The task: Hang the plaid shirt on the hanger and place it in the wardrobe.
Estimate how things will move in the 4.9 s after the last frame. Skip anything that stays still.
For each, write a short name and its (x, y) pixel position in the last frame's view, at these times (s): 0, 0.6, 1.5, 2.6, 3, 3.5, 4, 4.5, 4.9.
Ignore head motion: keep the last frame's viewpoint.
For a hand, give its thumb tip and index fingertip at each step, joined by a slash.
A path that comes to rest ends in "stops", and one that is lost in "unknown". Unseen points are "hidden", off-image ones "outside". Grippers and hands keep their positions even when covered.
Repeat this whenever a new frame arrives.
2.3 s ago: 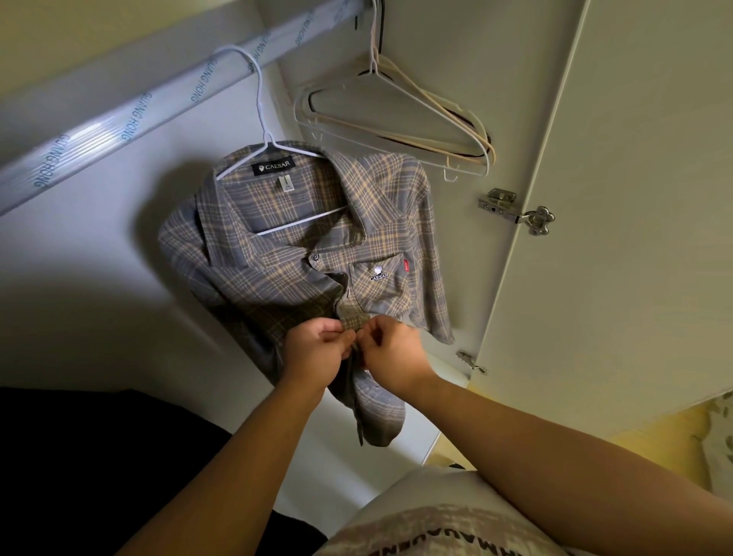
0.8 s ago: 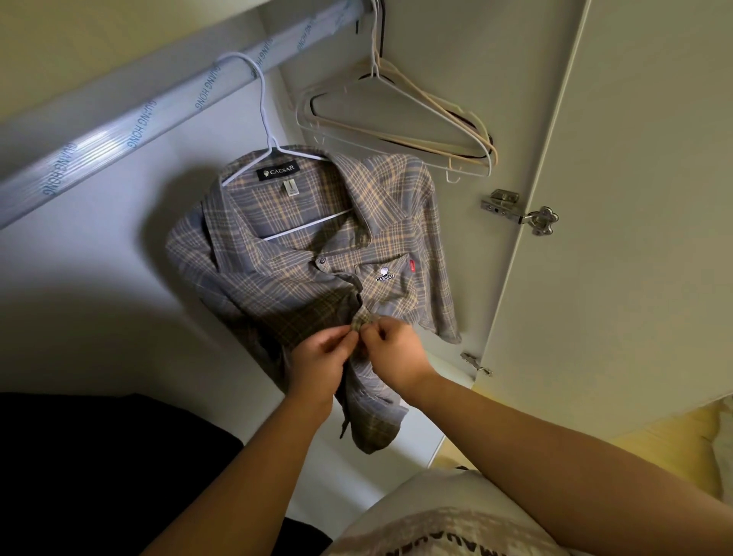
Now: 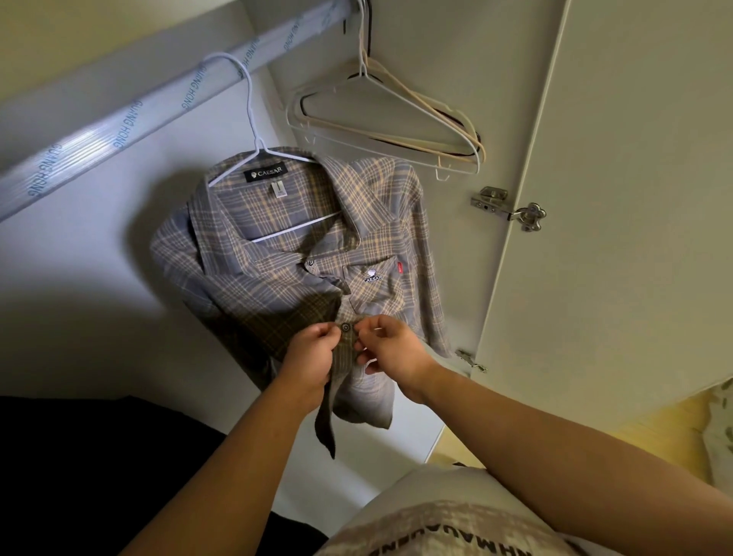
left hand: (335, 329)/(346, 327) (330, 322)/(321, 317) (340, 339)/(344, 336) (311, 334)/(311, 303) (331, 327)/(327, 321) (328, 306)/(318, 333) (321, 308)/(308, 308) (354, 329)/(353, 332) (334, 327)/(338, 328)
right hand: (362, 334)/(355, 336) (343, 363)/(344, 363) (386, 333)/(368, 330) (394, 318)/(390, 339) (386, 330)/(398, 331) (387, 352)/(362, 344) (358, 338)/(355, 347) (362, 339)/(354, 344) (369, 358)/(360, 326)

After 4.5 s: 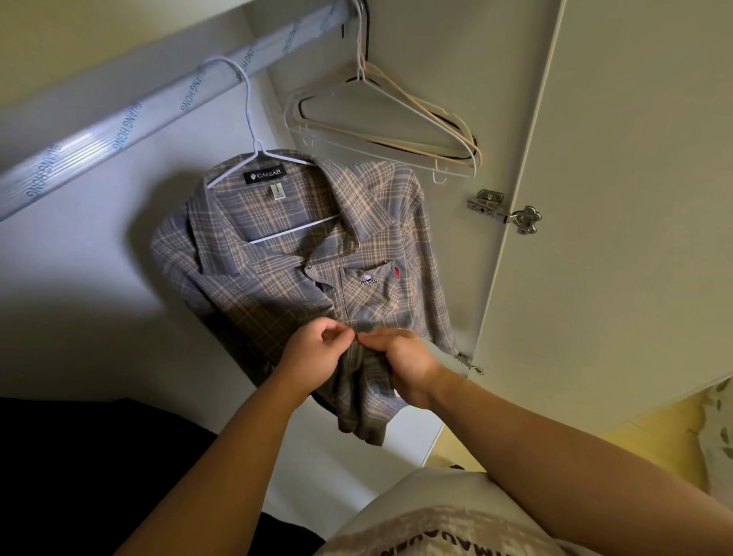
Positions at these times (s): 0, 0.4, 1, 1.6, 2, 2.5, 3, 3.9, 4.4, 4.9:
left hand: (352, 330)/(350, 333) (332, 328)/(336, 330) (337, 349)/(342, 350) (350, 361)/(352, 357) (350, 358)/(349, 352) (346, 354)/(348, 350) (347, 351)/(350, 346) (344, 353)/(344, 345) (346, 347)/(349, 341) (357, 358)/(356, 342)
right hand: (360, 340)/(351, 345) (366, 359)/(357, 328) (378, 346)/(374, 331) (371, 350)/(362, 333) (368, 351)/(363, 338) (369, 358)/(361, 339) (356, 359)/(356, 339) (348, 366)/(351, 344) (355, 350)/(353, 348) (365, 357)/(356, 350)

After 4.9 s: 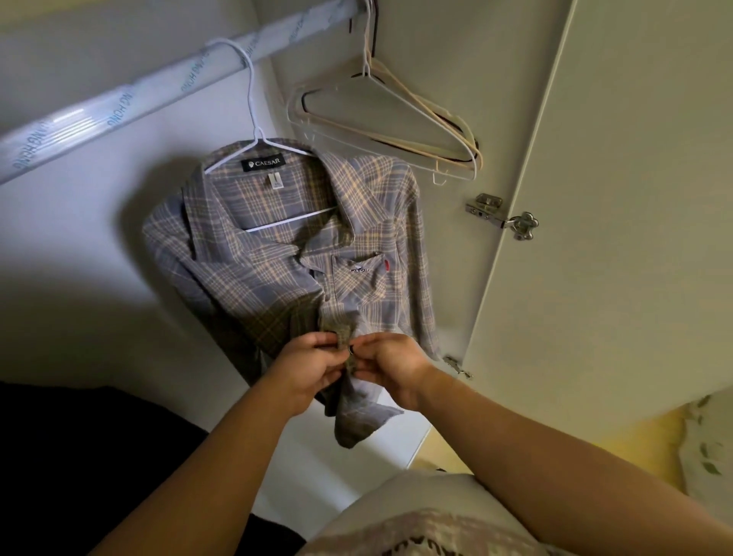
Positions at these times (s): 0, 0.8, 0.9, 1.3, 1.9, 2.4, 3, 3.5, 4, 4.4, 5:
gray plaid shirt: (305, 275) (310, 266) (315, 268) (309, 262) (316, 292) (310, 275) (308, 263) (306, 282) stops
left hand: (348, 355)/(348, 340) (235, 196)/(180, 181) (228, 195)/(179, 186) (159, 167)/(157, 165) (162, 201)/(178, 230) (219, 160)/(222, 171) (179, 164)/(188, 182) (151, 258)/(153, 258) (148, 219)/(159, 224) (157, 226)/(161, 220) (155, 230)/(150, 228)
right hand: (356, 355)/(348, 347) (313, 194)/(336, 139) (323, 193)/(336, 151) (343, 128)/(342, 125) (361, 145)/(372, 162) (324, 146)/(342, 172) (324, 149)/(349, 171) (419, 194)/(407, 192) (386, 148)/(382, 160) (370, 164)/(374, 170) (387, 168)/(392, 163)

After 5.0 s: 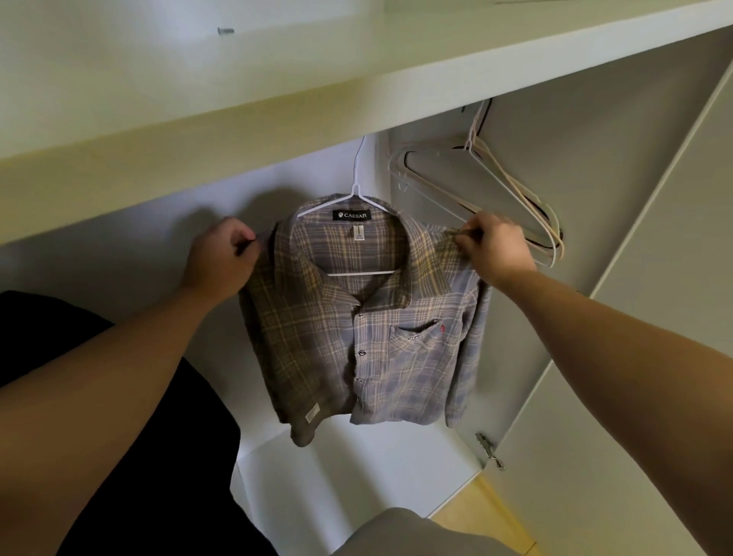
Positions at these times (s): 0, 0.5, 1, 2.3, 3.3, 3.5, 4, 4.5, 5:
gray plaid shirt: (361, 321) (370, 322) (367, 315) (357, 308) (373, 296) (372, 297) (374, 303) (368, 302) (357, 306)
left hand: (254, 241)/(250, 239) (244, 263)/(245, 262) (251, 271)/(254, 272) (256, 242)/(242, 225) (287, 214)/(290, 219) (285, 209)/(295, 220) (282, 220)/(286, 225) (264, 251)/(259, 248) (227, 235)/(236, 238)
right hand: (462, 237)/(468, 233) (496, 246)/(484, 244) (502, 245)/(488, 238) (487, 262)/(482, 250) (493, 266)/(498, 263) (503, 263)/(501, 258) (503, 275)/(501, 265) (471, 237)/(462, 222) (494, 243)/(478, 227)

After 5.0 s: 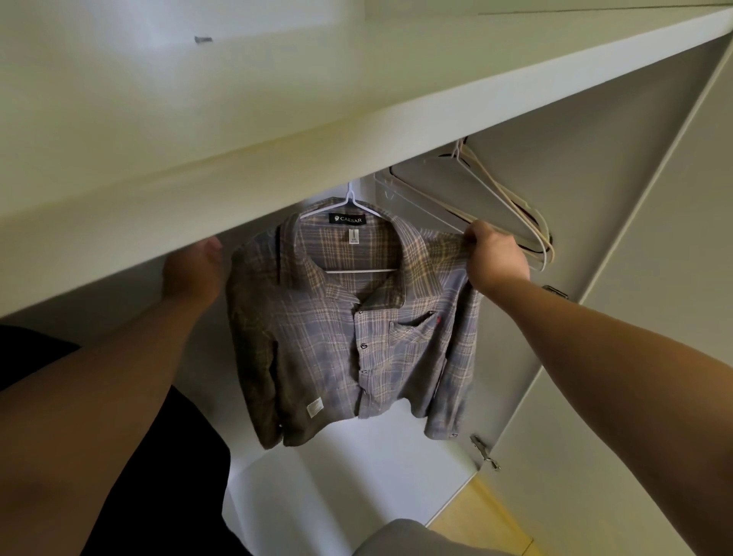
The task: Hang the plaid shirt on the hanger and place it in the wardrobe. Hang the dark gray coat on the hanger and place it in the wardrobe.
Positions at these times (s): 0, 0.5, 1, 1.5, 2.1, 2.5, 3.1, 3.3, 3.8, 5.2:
gray plaid shirt: (355, 321) (356, 320) (362, 327) (347, 345) outside outside (218, 534) (218, 534) hidden hidden
pale blue-white wire hanger: (350, 203) (351, 203) (351, 202) (343, 217) (178, 267) (78, 307) (83, 347) (83, 347) hidden hidden
white wire hanger with small hooks: (465, 206) (465, 206) (465, 206) (465, 206) (465, 206) (465, 206) (465, 206) (465, 206) (465, 203) (490, 211)
left hand: (213, 251)/(222, 254) (247, 270)/(253, 264) (305, 209)/(304, 212) (336, 197)/(328, 211) (173, 252)/(188, 282) (78, 294)/(98, 329) (388, 284)/(388, 287) (472, 261)/(482, 266) (501, 187)/(492, 200) (509, 161)/(513, 175)
right hand: (488, 250)/(470, 234) (487, 262)/(479, 244) (459, 250)/(453, 232) (431, 301)/(417, 304) (256, 388)/(269, 389) (186, 436)/(199, 450) (445, 346)/(454, 382) (558, 320)/(558, 349) (584, 272)/(566, 285) (614, 239)/(610, 211)

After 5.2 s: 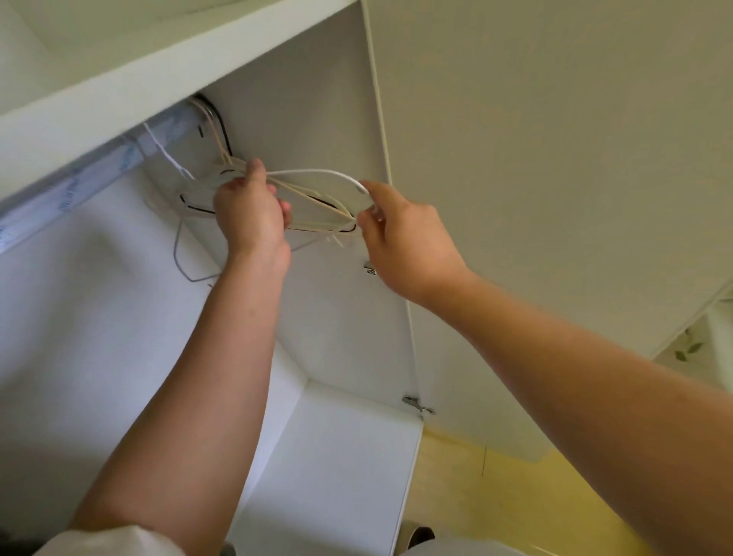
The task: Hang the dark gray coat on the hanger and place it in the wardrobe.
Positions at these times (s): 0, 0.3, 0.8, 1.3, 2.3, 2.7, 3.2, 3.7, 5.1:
white wire hanger with small hooks: (269, 220) (258, 211) (330, 292) (662, 482) hidden hidden hidden hidden hidden
left hand: (257, 166)/(264, 180) (255, 155)/(256, 172) (353, 222)/(367, 234) (629, 423)/(649, 442) unknown
right hand: (368, 210)/(358, 184) (372, 218)/(342, 170) (496, 303)/(468, 276) outside unknown

